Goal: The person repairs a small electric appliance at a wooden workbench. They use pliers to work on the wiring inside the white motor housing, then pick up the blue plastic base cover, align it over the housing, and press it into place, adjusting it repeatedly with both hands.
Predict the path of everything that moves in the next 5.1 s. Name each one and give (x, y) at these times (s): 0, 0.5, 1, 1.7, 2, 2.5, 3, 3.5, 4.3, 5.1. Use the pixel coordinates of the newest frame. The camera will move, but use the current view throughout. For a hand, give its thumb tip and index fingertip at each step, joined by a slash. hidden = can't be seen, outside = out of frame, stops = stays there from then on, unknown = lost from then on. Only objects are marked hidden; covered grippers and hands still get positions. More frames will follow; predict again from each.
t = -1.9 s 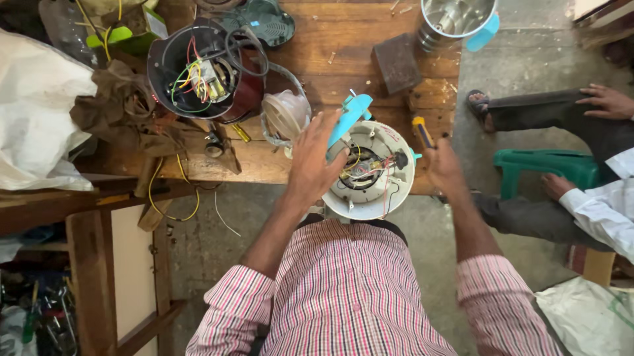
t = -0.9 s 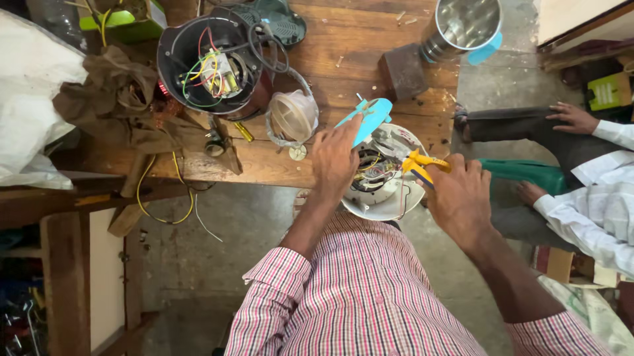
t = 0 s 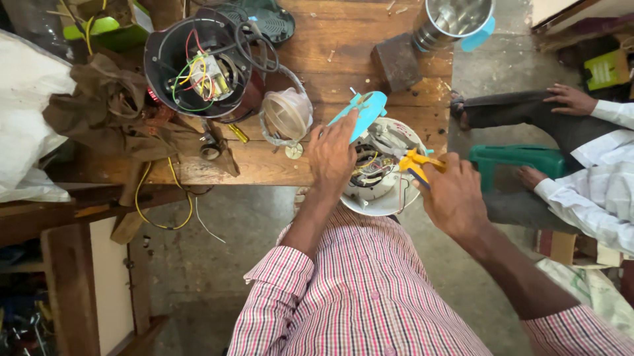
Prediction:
yellow-handled pliers: (410, 160) (409, 152) (417, 170) (411, 181) (413, 179) (428, 162) (415, 149) stops
left hand: (349, 142)/(354, 107) (347, 137)/(353, 102) (350, 132)/(354, 99) (376, 158)/(381, 144) (363, 165)/(358, 153) (348, 159)/(342, 144) (357, 187)/(356, 170) (367, 179)/(376, 165) (378, 171)/(377, 166) (380, 170)/(379, 165)
right hand: (418, 183)/(425, 169) (429, 177)/(426, 162) (429, 195)/(432, 177) (405, 204)/(410, 195) (403, 201)/(407, 193) (412, 172)/(422, 168) (414, 153)/(426, 138) (405, 182)/(410, 171) (404, 182)/(402, 173) (400, 170)/(410, 149)

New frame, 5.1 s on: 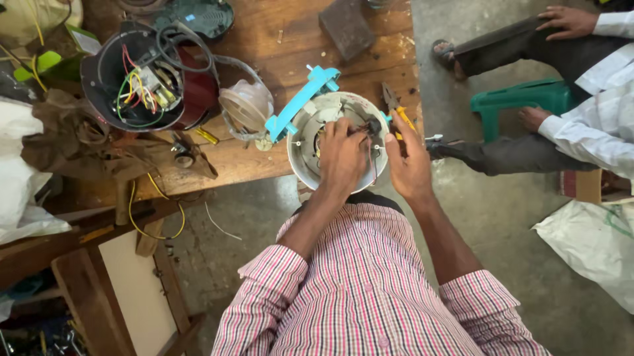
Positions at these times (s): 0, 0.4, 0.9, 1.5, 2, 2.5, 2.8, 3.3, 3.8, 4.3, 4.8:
yellow-handled pliers: (399, 113) (399, 113) (399, 113) (399, 113) (399, 112) (464, 142) (411, 171) (416, 165) (419, 164) (420, 164) (431, 152)
left hand: (368, 142)/(367, 138) (366, 140)/(366, 134) (368, 138)/(367, 135) (363, 143)/(364, 139) (350, 169)/(346, 155) (361, 164)/(360, 153) (359, 160)/(362, 150) (362, 159)/(363, 149) (363, 159)/(365, 148) (365, 159)/(365, 147) (361, 155)/(357, 143)
right hand: (388, 138)/(395, 115) (390, 136)/(398, 112) (390, 136)/(398, 113) (390, 133)/(399, 108) (391, 123)/(411, 110) (436, 154)/(443, 152) (413, 191)/(416, 168) (425, 182)/(421, 163) (433, 177)/(424, 159) (434, 175)/(428, 158) (428, 177)/(435, 156)

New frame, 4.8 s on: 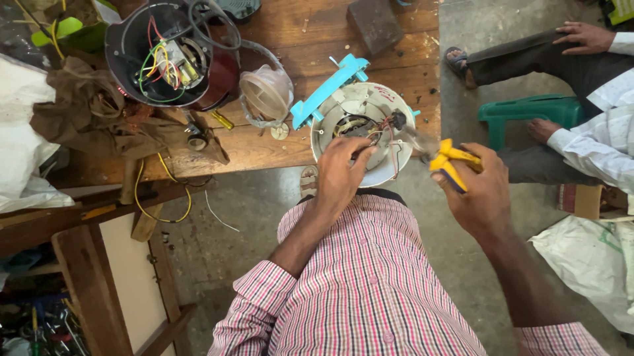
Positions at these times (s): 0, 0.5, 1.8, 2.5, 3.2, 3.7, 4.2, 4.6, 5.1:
yellow-handled pliers: (443, 155) (466, 163) (447, 159) (416, 133) (415, 129) (415, 126) (411, 128) (410, 128) (438, 138)
left hand: (372, 153)/(369, 141) (377, 139)/(380, 131) (375, 144)/(379, 137) (377, 142)/(381, 135) (378, 136)/(381, 125) (380, 135)/(380, 127) (376, 138)/(377, 131) (380, 143)/(375, 125) (468, 270)/(477, 243)
right hand: (437, 180)/(446, 159) (448, 182)/(463, 169) (433, 181)/(444, 166) (403, 153)/(408, 145) (401, 150)/(406, 142) (402, 147)/(403, 139) (398, 149)/(401, 144) (397, 151)/(399, 148) (421, 147)/(421, 147)

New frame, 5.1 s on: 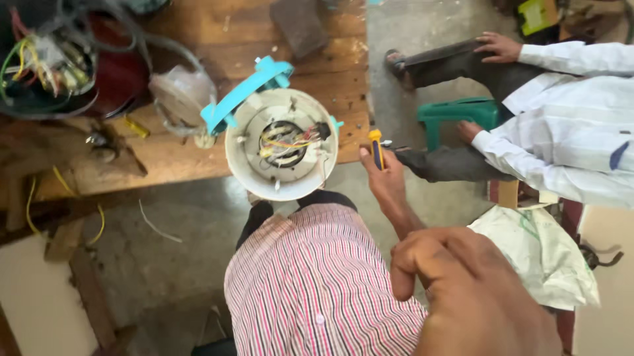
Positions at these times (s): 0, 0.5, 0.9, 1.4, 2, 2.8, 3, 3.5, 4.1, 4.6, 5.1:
yellow-handled pliers: (375, 140) (355, 109) (351, 107) (355, 109) (355, 109) (354, 109) (356, 106) (363, 183) (372, 184) (375, 178) (383, 183)
left hand: (401, 273)/(409, 246) (444, 316)/(441, 285) (307, 230)/(302, 218) (303, 169)/(298, 150) (331, 184)/(330, 169) (320, 190)/(323, 182) (326, 186)/(329, 177) (323, 179)/(323, 164) (323, 180)/(325, 167) (325, 182)/(328, 169) (328, 185)/(330, 173)
right hand: (362, 149)/(363, 148) (348, 125)/(357, 108) (355, 125)/(362, 106) (327, 173)/(339, 164) (347, 183)/(347, 183) (345, 129)/(364, 109) (354, 122)/(367, 109) (358, 209)/(365, 186) (384, 202)/(381, 183) (389, 194)/(385, 178) (403, 196)/(403, 185)

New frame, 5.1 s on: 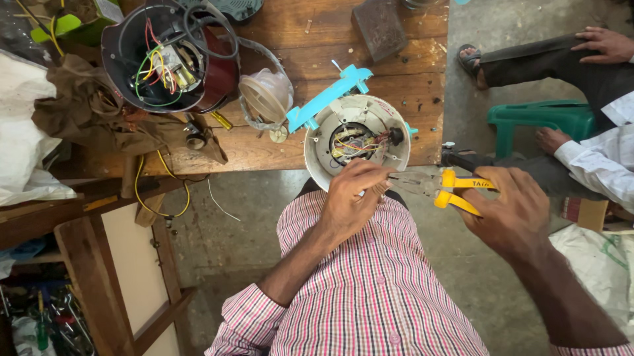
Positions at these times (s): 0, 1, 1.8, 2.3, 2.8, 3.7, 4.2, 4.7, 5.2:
yellow-handled pliers: (446, 189) (430, 133) stops
blue plastic base cover: (328, 97) (328, 97) (338, 89) (338, 88) (342, 88) (346, 88) (344, 88) (342, 88) (341, 110)
left hand: (387, 185)/(390, 174) (365, 161)/(364, 156) (322, 106)/(325, 82) (323, 105)/(326, 82) (320, 109)/(329, 84) (323, 109)/(334, 84) (317, 115)/(331, 87) (318, 111)/(329, 81) (327, 149)/(340, 124)
right hand: (465, 204)/(466, 193) (366, 176)/(366, 152) (350, 116)/(353, 110) (349, 115)/(353, 109) (349, 111)/(352, 107) (351, 116)/(355, 109) (349, 112)/(352, 108) (356, 107)/(359, 95) (378, 210)/(382, 201)

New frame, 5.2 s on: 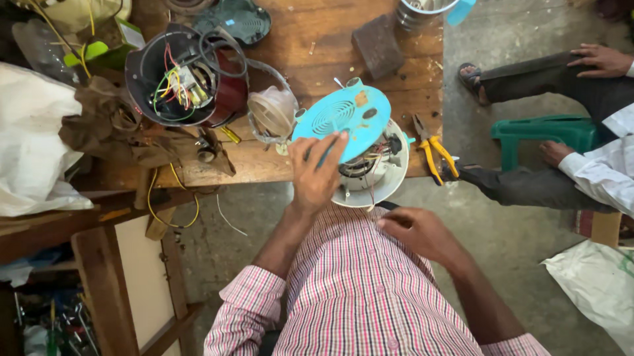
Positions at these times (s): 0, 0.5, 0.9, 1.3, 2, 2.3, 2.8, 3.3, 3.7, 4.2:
blue plastic base cover: (342, 123) (343, 119) (348, 116) (348, 116) (355, 107) (359, 103) (354, 111) (358, 113) (374, 87) (377, 80)
white power cord: hidden (368, 208) (372, 184) (375, 181) (371, 150) (364, 146) (375, 144) (375, 147) (377, 143) (385, 150)
left hand: (331, 163)/(343, 138) (328, 161)/(333, 126) (317, 198)/(313, 182) (337, 207)/(339, 196) (342, 161)/(342, 153) (334, 154)/(342, 153) (344, 157)/(344, 149) (345, 158)/(345, 154) (348, 157)/(346, 154) (355, 172)/(351, 161)
right hand: (383, 223)/(387, 214) (359, 212)/(352, 206) (363, 202)/(356, 201) (378, 177)/(373, 179) (372, 132)/(384, 67) (370, 141)/(364, 87) (392, 117)/(392, 92) (403, 121)/(408, 100) (427, 77)/(440, 57) (433, 72)/(442, 47)

